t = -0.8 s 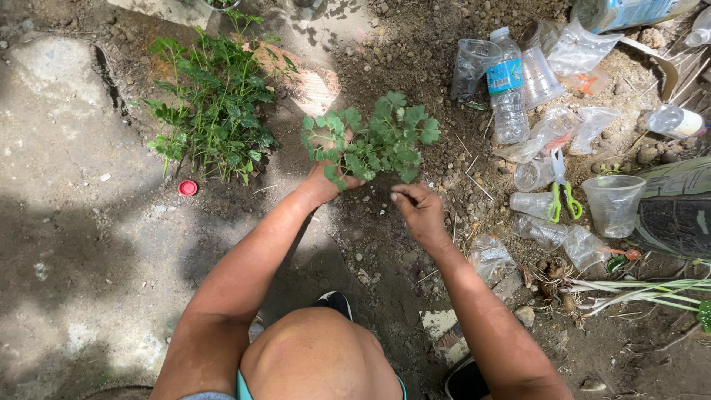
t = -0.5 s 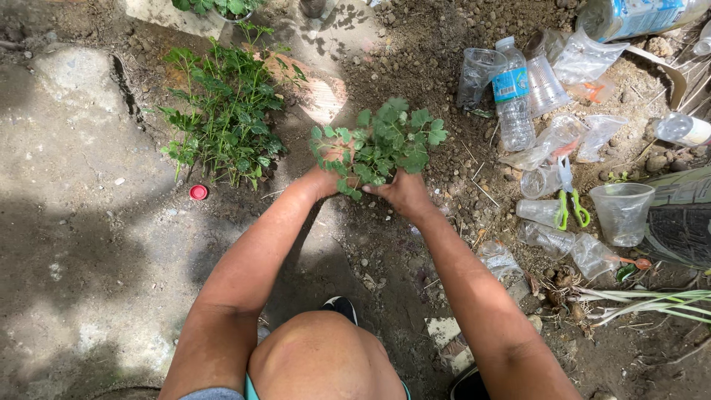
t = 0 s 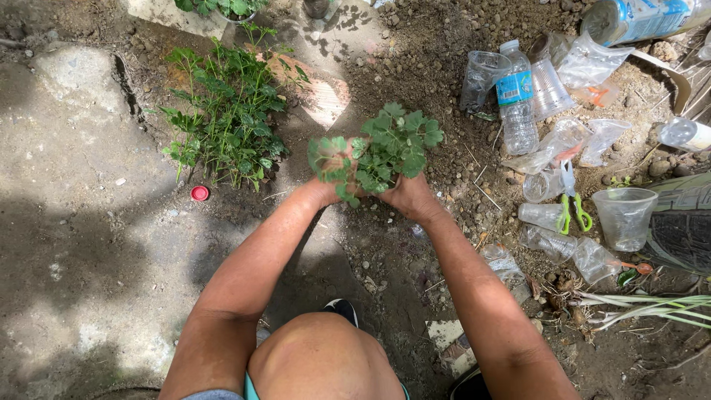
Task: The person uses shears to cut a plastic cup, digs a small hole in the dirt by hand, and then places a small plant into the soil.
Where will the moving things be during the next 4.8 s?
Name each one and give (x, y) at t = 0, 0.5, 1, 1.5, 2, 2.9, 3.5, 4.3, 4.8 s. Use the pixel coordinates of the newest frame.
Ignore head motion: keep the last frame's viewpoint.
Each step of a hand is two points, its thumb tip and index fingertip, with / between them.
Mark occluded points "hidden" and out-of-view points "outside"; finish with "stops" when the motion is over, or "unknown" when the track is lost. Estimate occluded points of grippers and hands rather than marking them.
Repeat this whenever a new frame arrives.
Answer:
small potted plant with lobed leaves: (375, 154) (371, 167) (381, 169) (369, 166) outside (288, 19) stops
bunch of leafy green cuttings: (228, 113) (228, 113) (228, 113) (228, 113) (228, 113) (228, 113) (238, 127) (212, 161) (417, 145)
left hand: (380, 183)/(379, 153) (363, 159)/(365, 135) (357, 166)/(366, 174) (372, 171)/(368, 156) (304, 53)/(282, 46) (311, 86)/(291, 69) (265, 147)/(195, 98) (213, 202)/(204, 210) (410, 169)/(385, 160)
right hand: (366, 192)/(376, 157) (386, 177)/(387, 180) (389, 185)/(391, 180) (387, 180)/(386, 176) (431, 214)/(427, 213) (414, 226)/(413, 222) (419, 239)/(419, 237) (564, 223)/(562, 216) (565, 236)/(564, 230)

